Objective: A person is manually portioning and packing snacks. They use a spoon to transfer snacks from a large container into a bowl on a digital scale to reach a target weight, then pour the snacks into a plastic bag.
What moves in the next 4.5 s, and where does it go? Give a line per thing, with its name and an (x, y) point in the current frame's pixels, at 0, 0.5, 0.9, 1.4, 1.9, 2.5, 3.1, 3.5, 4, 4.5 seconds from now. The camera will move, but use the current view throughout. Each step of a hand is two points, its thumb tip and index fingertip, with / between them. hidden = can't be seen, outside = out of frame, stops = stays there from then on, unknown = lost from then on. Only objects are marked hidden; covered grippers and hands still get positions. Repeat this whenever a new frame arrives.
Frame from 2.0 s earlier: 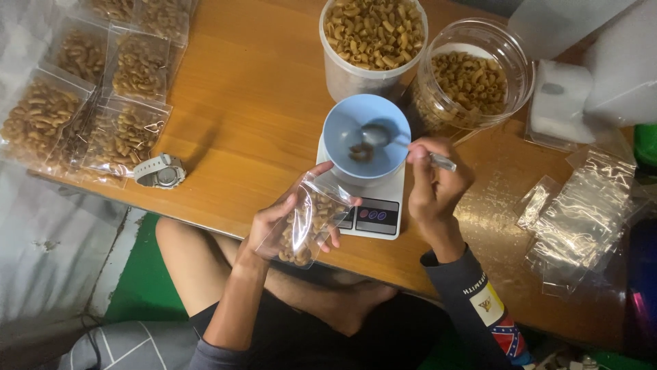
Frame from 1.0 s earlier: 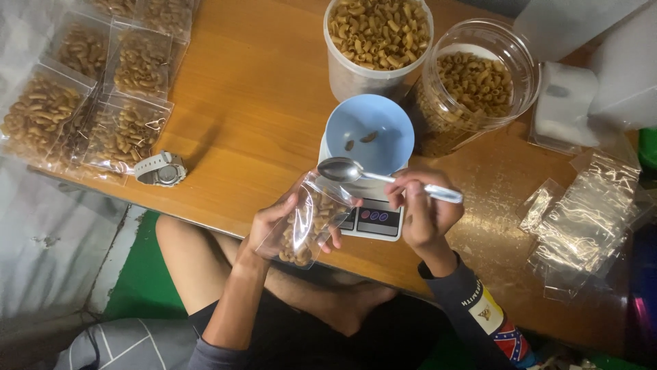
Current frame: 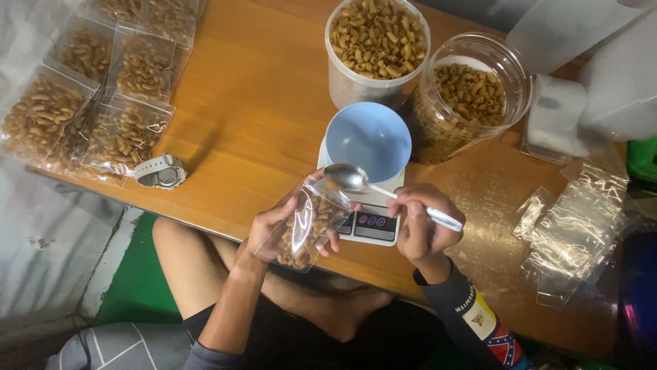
metal spoon: (390, 194) (507, 121) (511, 141) (502, 125) stops
clear zip bag of snacks: (308, 223) (306, 229) (292, 239) (299, 260) (335, 250) (320, 265) (313, 278) (313, 279) (304, 286) (307, 284)
left hand: (294, 201)/(333, 169) (286, 209)/(332, 171) (259, 253)/(314, 172) (270, 241)/(319, 191) (301, 253)/(335, 227) (314, 236)/(323, 243) (319, 247)/(301, 259) (316, 259)/(312, 263) (312, 267)/(315, 268) (316, 264)/(313, 262)
right hand: (412, 200)/(401, 199) (521, 150)/(516, 133) (515, 153)/(547, 143) (383, 255)/(375, 239) (370, 258)/(367, 254) (363, 243)/(357, 255) (340, 252)/(350, 267) (327, 262)/(342, 274) (314, 265)/(329, 279) (327, 264)/(333, 267)

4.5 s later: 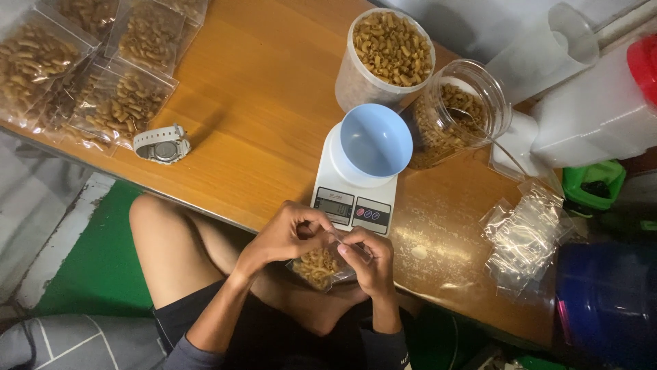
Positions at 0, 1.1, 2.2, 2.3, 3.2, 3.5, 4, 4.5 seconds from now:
clear zip bag of snacks: (320, 262) (325, 263) (324, 256) (320, 261) (336, 268) (199, 176) (235, 202) (237, 186)
left hand: (333, 243)/(331, 241) (338, 248)/(334, 242) (339, 230)/(330, 244) (344, 241)/(331, 249) (322, 282)/(323, 269) (200, 209)/(191, 240) (213, 195)/(220, 197) (208, 188)/(216, 185)
right hand: (338, 245)/(341, 249) (344, 242)/(356, 258) (352, 235)/(341, 238) (339, 240)/(339, 244) (385, 252)/(357, 243) (399, 240)/(369, 233) (386, 242)/(363, 237) (383, 241)/(362, 238)

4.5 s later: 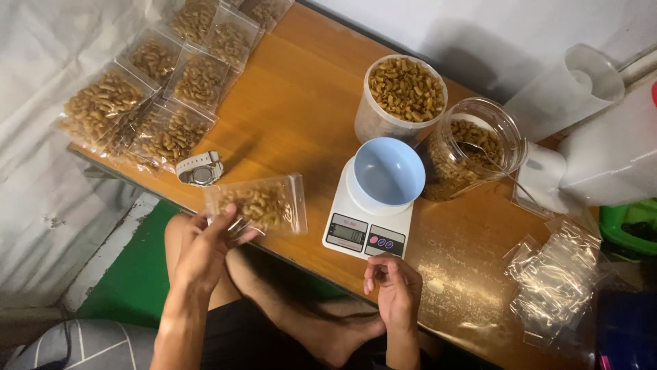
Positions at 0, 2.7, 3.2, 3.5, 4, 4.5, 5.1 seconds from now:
clear zip bag of snacks: (257, 206) hidden hidden hidden hidden (163, 88) (163, 88)
empty clear zip bag: hidden hidden hidden (571, 291) (517, 305) (356, 274) (370, 294)
left hand: (231, 206)/(238, 204) (376, 284)/(360, 289) unknown

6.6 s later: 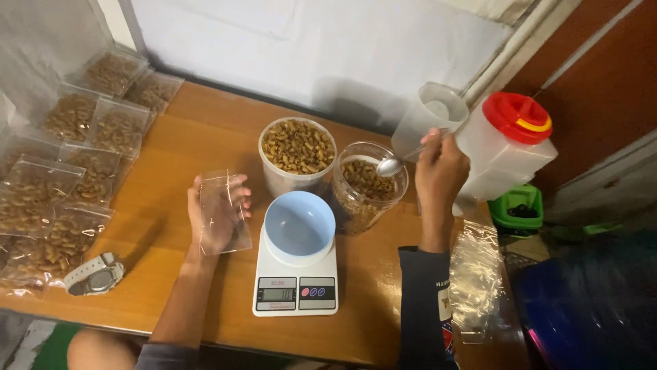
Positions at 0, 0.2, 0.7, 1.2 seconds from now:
metal spoon: (411, 154) (387, 165) (402, 161) (368, 167)
right hand: (439, 129)/(425, 144) (398, 145)/(389, 159) (426, 144)/(411, 153) (390, 141)/(379, 155)

